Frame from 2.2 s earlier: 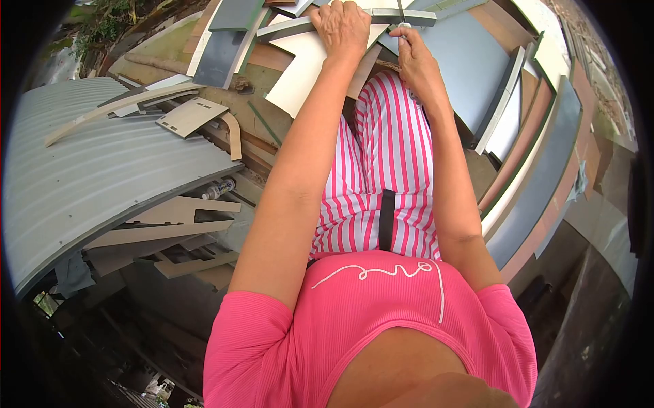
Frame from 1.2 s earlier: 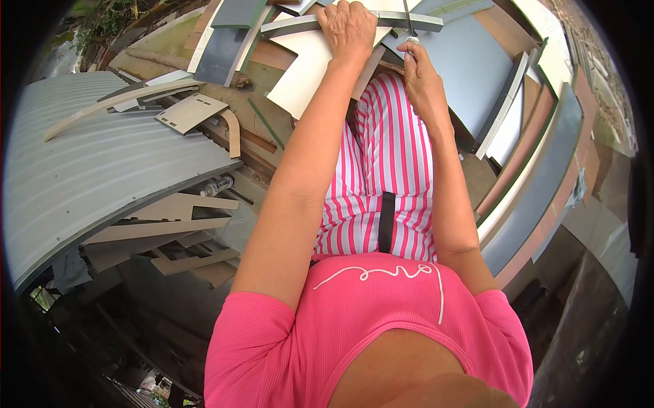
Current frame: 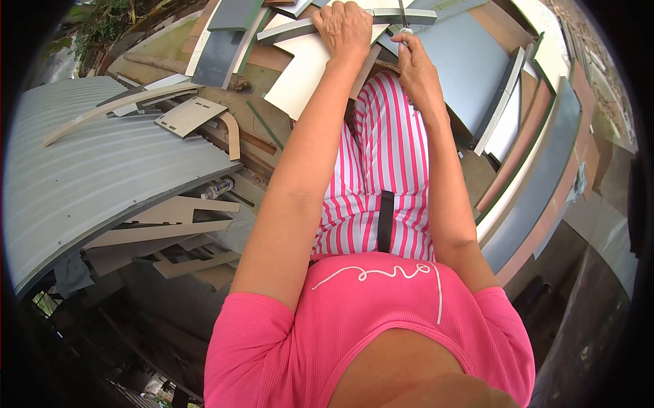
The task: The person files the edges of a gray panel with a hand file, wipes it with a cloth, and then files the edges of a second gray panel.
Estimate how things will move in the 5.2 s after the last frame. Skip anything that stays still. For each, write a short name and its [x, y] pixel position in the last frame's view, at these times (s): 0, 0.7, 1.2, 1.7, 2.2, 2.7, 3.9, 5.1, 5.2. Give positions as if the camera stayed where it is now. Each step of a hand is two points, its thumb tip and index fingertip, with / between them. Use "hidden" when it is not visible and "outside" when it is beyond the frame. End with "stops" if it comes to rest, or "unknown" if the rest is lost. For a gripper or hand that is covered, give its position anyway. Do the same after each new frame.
hand file with a pale handle: [406, 23] [405, 44] [406, 27] [405, 24] [405, 34] [406, 52] [405, 35] [405, 38] [405, 47]
right hand: [402, 48]/[397, 44] [398, 67]/[396, 60] [401, 50]/[397, 45] [399, 49]/[397, 44] [397, 58]/[395, 51] [400, 72]/[398, 64] [397, 60]/[396, 53] [397, 63]/[395, 57] [397, 69]/[395, 62]

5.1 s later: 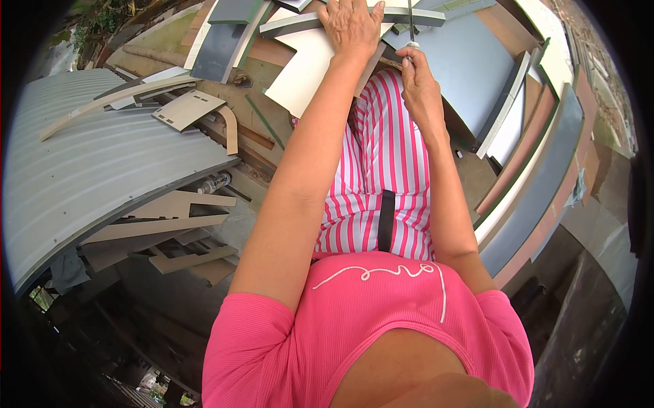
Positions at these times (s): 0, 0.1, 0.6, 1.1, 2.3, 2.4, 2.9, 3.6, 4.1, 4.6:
left hand: [373, 9]/[359, 7] [374, 10]/[359, 7] [387, 20]/[362, 9] [388, 19]/[362, 8] [387, 14]/[362, 7] stops

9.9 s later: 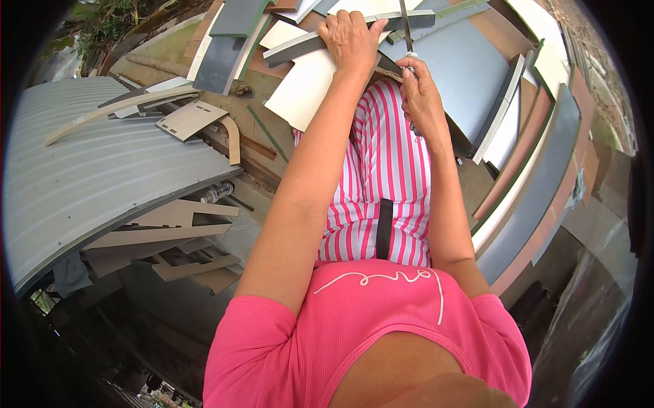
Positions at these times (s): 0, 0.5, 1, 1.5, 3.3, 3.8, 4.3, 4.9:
right hand: [404, 72]/[399, 69] [407, 72]/[399, 66] [402, 72]/[398, 67] [404, 71]/[399, 63] [406, 67]/[402, 61] [406, 63]/[401, 57] [405, 61]/[401, 55] [400, 75]/[398, 68]

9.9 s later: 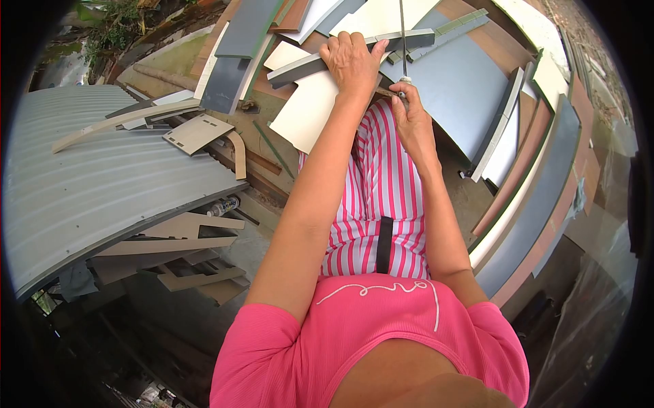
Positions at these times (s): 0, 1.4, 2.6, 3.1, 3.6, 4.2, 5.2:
right hand: [393, 97]/[394, 88] [391, 98]/[393, 88] [397, 96]/[398, 87] [400, 92]/[399, 86] [401, 99]/[400, 92] [411, 100]/[405, 95] [408, 100]/[403, 95]

